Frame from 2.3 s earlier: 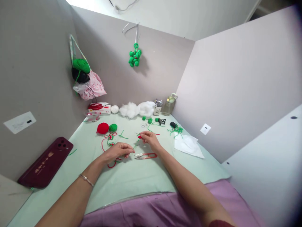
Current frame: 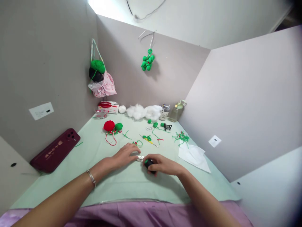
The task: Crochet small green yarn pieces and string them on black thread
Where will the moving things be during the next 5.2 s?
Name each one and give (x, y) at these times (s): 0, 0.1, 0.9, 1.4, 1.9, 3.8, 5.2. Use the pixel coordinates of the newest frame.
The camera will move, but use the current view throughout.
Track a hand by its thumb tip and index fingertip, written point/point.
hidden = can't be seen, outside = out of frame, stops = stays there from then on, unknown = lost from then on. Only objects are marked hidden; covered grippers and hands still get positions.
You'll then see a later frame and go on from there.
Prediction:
black thread spool: (150, 164) (149, 160) (148, 146) (149, 141) (149, 142) (200, 153) (138, 149)
left hand: (138, 157)/(141, 154) (138, 151)/(141, 150) (128, 134)/(128, 131) (145, 151)/(143, 155) (147, 154)/(146, 153) unknown
right hand: (148, 167)/(143, 163) (147, 162)/(143, 160) (149, 144)/(145, 140) (150, 141)/(149, 137) (150, 143)/(149, 138) (202, 149)/(199, 149) (138, 154)/(142, 145)

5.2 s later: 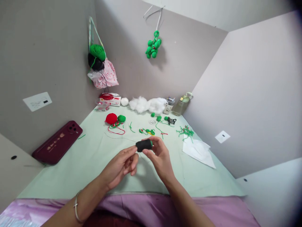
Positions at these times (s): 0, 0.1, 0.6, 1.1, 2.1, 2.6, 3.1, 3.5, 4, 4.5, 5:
black thread spool: (144, 145) (140, 143) (111, 146) (95, 147) (71, 145) (122, 161) (70, 150) (118, 159) (114, 162) (118, 165) (121, 168)
length of black thread: hidden hidden (157, 156) (160, 153) (169, 153) (167, 155) (171, 155) (171, 156) (171, 158) (176, 157) (181, 157)
left hand: (139, 148)/(142, 157) (135, 146)/(135, 156) (103, 145)/(95, 162) (85, 147)/(74, 169) (63, 147)/(47, 168) (112, 156)/(111, 173) (62, 150)/(43, 174) (107, 155)/(102, 174) (104, 160)/(102, 174) unknown
right hand: (142, 150)/(147, 140) (135, 156)/(138, 146) (174, 141)/(170, 145) (181, 147)/(180, 139) (207, 151)/(204, 150) (126, 183)/(122, 160) (206, 153)/(202, 154) (157, 164)/(156, 139) (164, 178)/(160, 187) (226, 155)/(221, 155) (157, 175)/(157, 144)

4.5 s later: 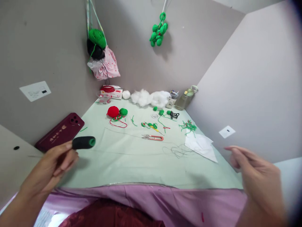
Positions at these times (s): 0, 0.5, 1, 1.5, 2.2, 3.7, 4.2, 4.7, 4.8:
black thread spool: (121, 157) (126, 160) (92, 145) (76, 138) (119, 130) hidden (132, 129) (127, 128) (128, 128)
red-handled thread snips: (153, 137) (153, 137) (153, 137) (153, 137) (152, 135) (193, 141) (145, 136) (145, 141) (146, 141)
length of black thread: (179, 151) (187, 152) (179, 153) (180, 157) (185, 154) stops
right hand: (233, 150)/(226, 150) (162, 169)/(161, 137) (208, 152)/(204, 160) (202, 146)/(203, 144) (157, 136)/(154, 135) (186, 144)/(187, 137) (142, 140)/(140, 138) (142, 144)/(141, 141) (144, 144)/(143, 140)

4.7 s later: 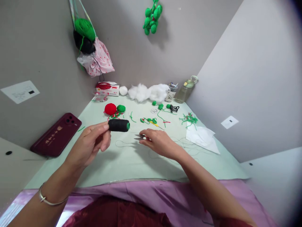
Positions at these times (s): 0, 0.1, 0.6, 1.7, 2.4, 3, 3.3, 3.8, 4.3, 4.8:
black thread spool: (119, 125) (120, 125) (142, 130) (201, 124) stops
red-handled thread snips: (143, 137) (145, 137) (151, 139) stops
length of black thread: (184, 148) (184, 148) (184, 148) (173, 154) (177, 147) stops
sewing needle: hidden hidden hidden hidden (95, 135) (118, 127) (122, 128) (120, 127) (120, 126) (120, 129)
left hand: (110, 125)/(103, 144) (110, 124)/(104, 144) (137, 130)/(136, 140) (125, 141)/(124, 145) (92, 130)/(91, 132) (117, 127)/(112, 126) (122, 128)/(116, 125) (121, 128)/(116, 124) (117, 127)/(116, 123) (120, 129)/(120, 133)
right hand: (140, 141)/(140, 138) (143, 140)/(142, 137) (145, 135)/(140, 125) (147, 123)/(145, 124) (106, 127)/(106, 129) (118, 128)/(119, 130) (121, 126)/(123, 129) (120, 126)/(122, 129) (121, 127)/(123, 125) (120, 128)/(121, 128)

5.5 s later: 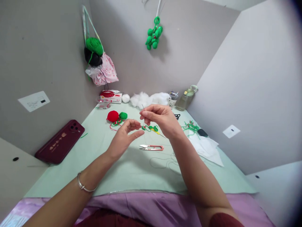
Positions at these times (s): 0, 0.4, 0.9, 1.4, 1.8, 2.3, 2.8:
length of black thread: (168, 162) (175, 160) (163, 164) (165, 160) (151, 159) (145, 149) (136, 148)
sewing needle: (143, 108) (183, 88) (160, 102) (252, 89) hidden hidden hidden
left hand: (144, 130)/(141, 125) (137, 139)/(138, 138) (162, 129)/(164, 122) (101, 138)/(101, 149) (129, 135)/(127, 146) (119, 135)/(118, 146) (124, 140)/(122, 151)
right hand: (142, 113)/(142, 116) (177, 94)/(173, 98) (158, 104)/(158, 109) (240, 86)/(239, 92) (143, 122)/(143, 127) (172, 119)/(171, 121) (166, 124)/(163, 126)

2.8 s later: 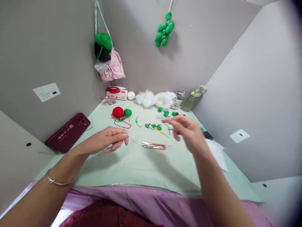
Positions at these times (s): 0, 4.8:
length of black thread: (139, 144) (151, 160)
right hand: (171, 122)/(168, 124) (197, 126)/(196, 126)

